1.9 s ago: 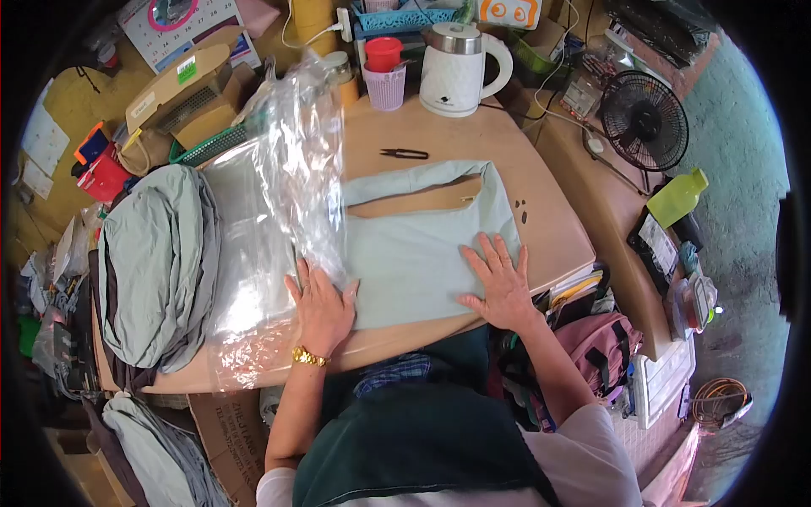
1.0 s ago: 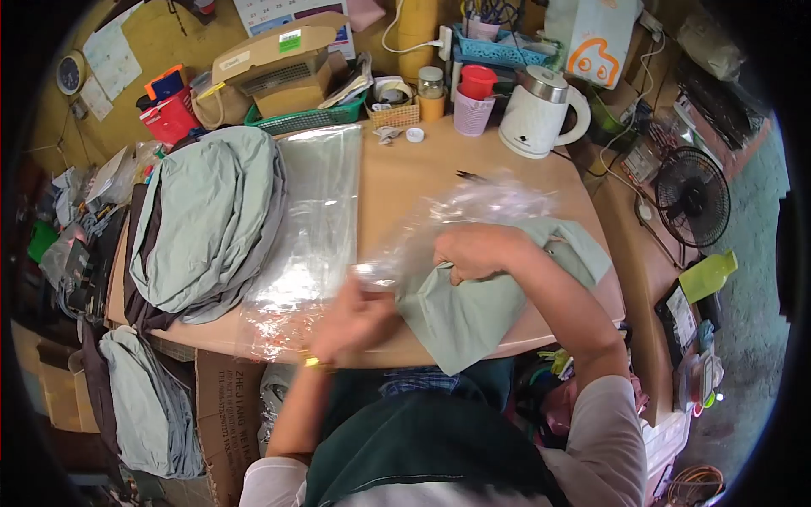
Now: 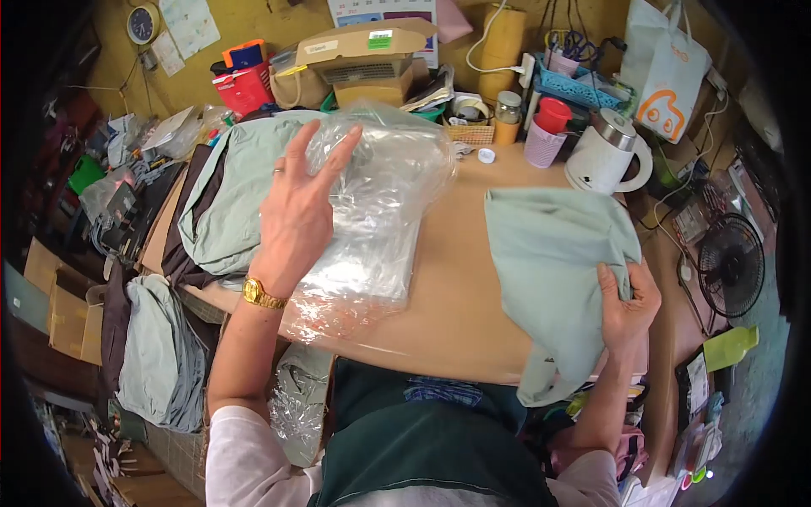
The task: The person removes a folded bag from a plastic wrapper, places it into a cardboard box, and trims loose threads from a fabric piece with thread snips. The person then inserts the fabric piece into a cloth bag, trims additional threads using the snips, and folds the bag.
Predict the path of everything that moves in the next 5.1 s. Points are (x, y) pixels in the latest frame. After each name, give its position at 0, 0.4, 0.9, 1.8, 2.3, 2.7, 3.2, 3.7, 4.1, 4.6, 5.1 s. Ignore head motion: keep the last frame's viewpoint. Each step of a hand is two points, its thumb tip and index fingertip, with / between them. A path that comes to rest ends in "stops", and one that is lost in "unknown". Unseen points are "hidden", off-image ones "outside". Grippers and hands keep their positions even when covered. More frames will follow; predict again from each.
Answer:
pale green fabric shoulder bag: (558, 273) (452, 314) (419, 266) (499, 203) (552, 313) (553, 305) (521, 319) (491, 322) (587, 326) (588, 316) (582, 315)
clear plastic bag: (374, 177) (376, 195) (273, 168) (450, 167) (547, 301) (540, 301) (520, 311) (510, 326) (587, 334) (573, 343) (570, 341)
left hand: (313, 195)/(349, 133) (433, 222)/(500, 156) (292, 134)/(296, 99) (400, 215)/(403, 212) (505, 402)/(503, 386) (489, 422)/(494, 401) (489, 408)/(484, 386) (595, 344)/(597, 343) (558, 383)/(573, 315) (489, 411)/(505, 398) (501, 336)/(504, 363)
right hand: (600, 270)/(606, 267) (461, 248)/(470, 243) (459, 255)/(469, 264) (558, 187)/(565, 176) (573, 281)/(572, 258) (561, 293)/(568, 265) (499, 293)/(518, 262) (461, 310)/(467, 270) (550, 282)/(565, 256) (527, 287)/(539, 255) (504, 282)/(525, 252)

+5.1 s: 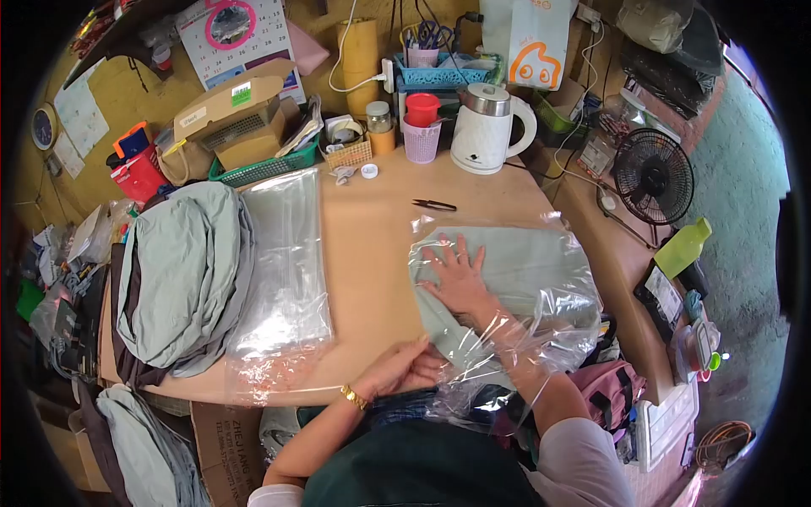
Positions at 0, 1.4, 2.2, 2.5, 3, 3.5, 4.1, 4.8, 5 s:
pale green fabric shoulder bag: (509, 285) (434, 321) (353, 281) (323, 317) (308, 319) (310, 312) (339, 287) (325, 308) (320, 312)
clear plastic bag: (504, 314) (445, 322) (382, 274) (329, 318) (352, 307) (326, 285) (376, 281) (376, 295) (361, 299)
left hand: (429, 337)/(445, 359) (355, 336)/(357, 334) (244, 275)/(251, 269) (267, 380)/(265, 370) (261, 387)/(261, 378) (289, 322)/(272, 289) (373, 326)/(345, 278) (360, 312)/(327, 274) (344, 310)/(316, 274)
right hand: (420, 284)/(431, 249) (410, 281)/(410, 235) (451, 308)/(416, 278) (405, 381)/(381, 348) (529, 281)/(523, 283) (405, 332)/(401, 322) (371, 283)/(373, 257) (485, 248)/(508, 234) (487, 218)/(487, 220)

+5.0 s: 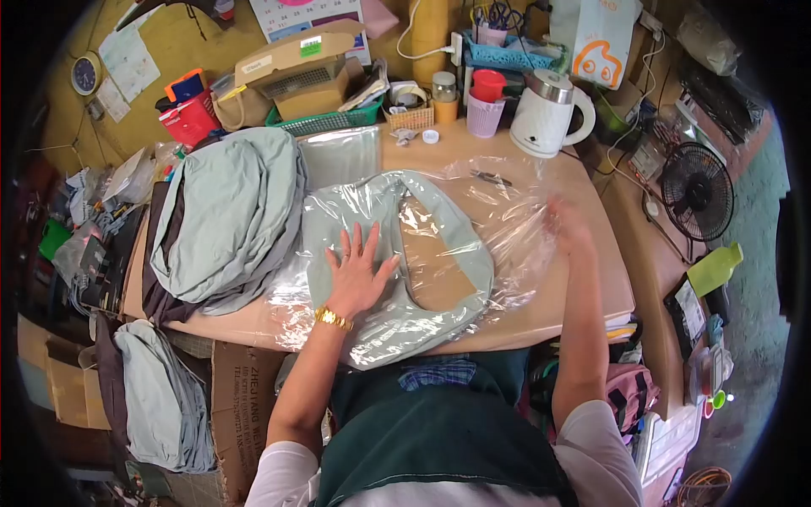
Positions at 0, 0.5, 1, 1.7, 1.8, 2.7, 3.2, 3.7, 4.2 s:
pale green fabric shoulder bag: (374, 260) (336, 190) (370, 273) stops
clear plastic bag: (412, 256) (342, 150) (419, 269) (452, 257) (459, 259) (438, 256) (437, 236) (418, 225) (391, 224)
left hand: (395, 262)/(371, 225) (352, 283)/(373, 264) (339, 255)/(347, 241) (544, 242)/(549, 188) (542, 238)/(560, 198) (364, 226)/(352, 210) (307, 135)/(293, 119) (293, 63)/(286, 91) (318, 59)/(302, 69)
right hand: (541, 198)/(540, 201) outside (565, 266)/(571, 248) (554, 226)/(556, 225) (562, 222)/(562, 221) (577, 235)/(561, 232) (578, 223)/(579, 213) (571, 212)/(575, 207) (580, 209)/(587, 207)

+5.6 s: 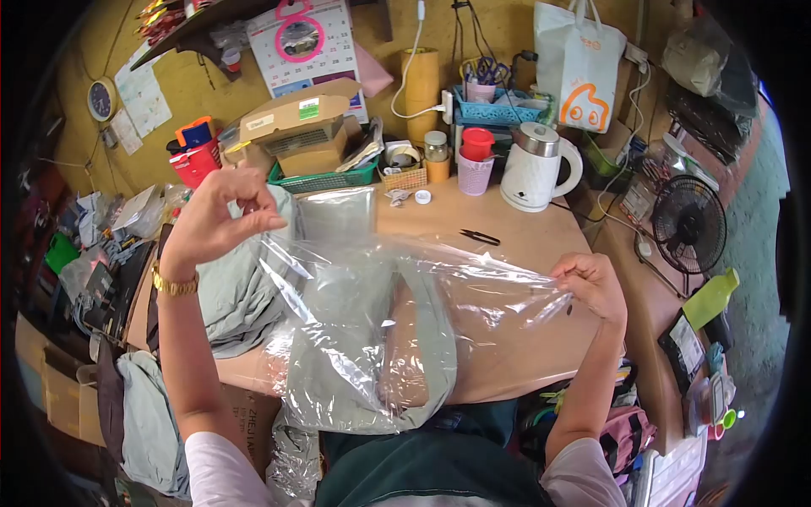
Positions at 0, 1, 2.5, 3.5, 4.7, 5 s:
clear plastic bag: (387, 319) (387, 331) (379, 337) (366, 335) stops
left hand: (275, 221)/(261, 215) (423, 320)/(447, 282) (431, 333)/(441, 334) (415, 339)/(413, 336) (433, 338)/(433, 328) (426, 338)/(431, 324)
right hand: (560, 277)/(559, 275) (485, 262)/(487, 269) (482, 278)/(423, 299) (410, 336)/(411, 330) (434, 326)/(442, 319) (443, 333)/(439, 322)

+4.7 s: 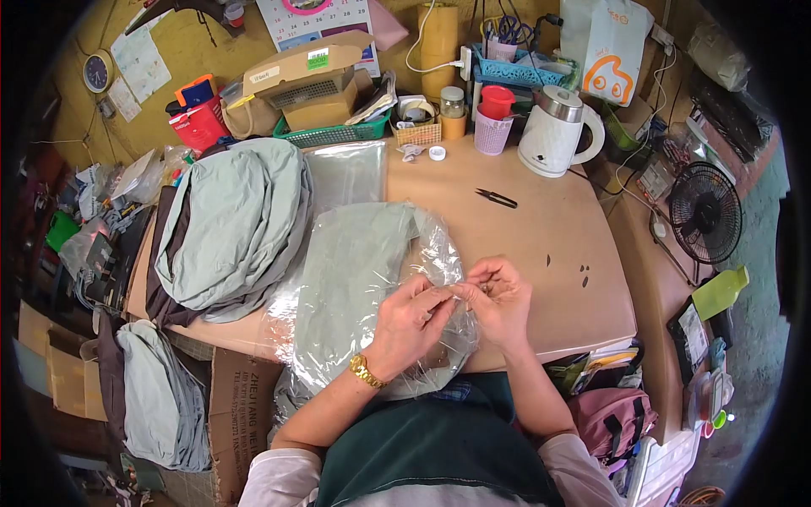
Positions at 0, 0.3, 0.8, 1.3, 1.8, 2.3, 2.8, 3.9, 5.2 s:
pale green fabric shoulder bag: (361, 292) (361, 292) (361, 292) (361, 292) (369, 180) (519, 287) (502, 281) stops
clear plastic bag: (378, 298) (378, 299) (378, 297) (379, 298) (337, 179) (461, 290) (444, 286) (447, 288) (449, 291)
left hand: (451, 303)/(451, 292) (444, 303)/(451, 288) (465, 308)/(465, 275) (463, 284)/(454, 248) (247, 39)/(295, 29) (344, 289)/(350, 275) (321, 236)/(326, 243) (359, 310)/(360, 301) (340, 230)/(330, 231)
right hand: (453, 290)/(461, 282) (462, 298)/(459, 285) (481, 293)/(469, 297) (488, 278)/(480, 278) (519, 262)/(498, 237) (560, 296)/(561, 272) (485, 226)/(492, 204) stops

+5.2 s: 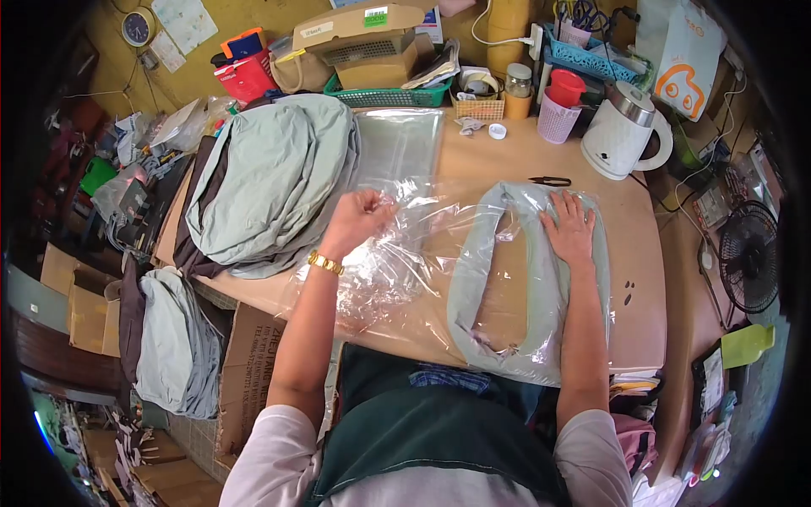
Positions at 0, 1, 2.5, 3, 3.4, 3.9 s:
pale green fabric shoulder bag: (539, 281) (534, 287) (315, 355) (327, 371) stops
clear plastic bag: (488, 279) (493, 285) (306, 374) (324, 386) stops
left hand: (384, 201)/(373, 200) (427, 251)/(419, 221) (276, 436)/(264, 434) (301, 428)/(288, 444) (212, 344)/(199, 337) (279, 223)/(266, 207)
right hand: (543, 217)/(555, 195) (533, 220)/(546, 196) (290, 336)/(276, 329) (298, 386)/(295, 380) (544, 190)/(549, 176) (545, 190)/(553, 189)

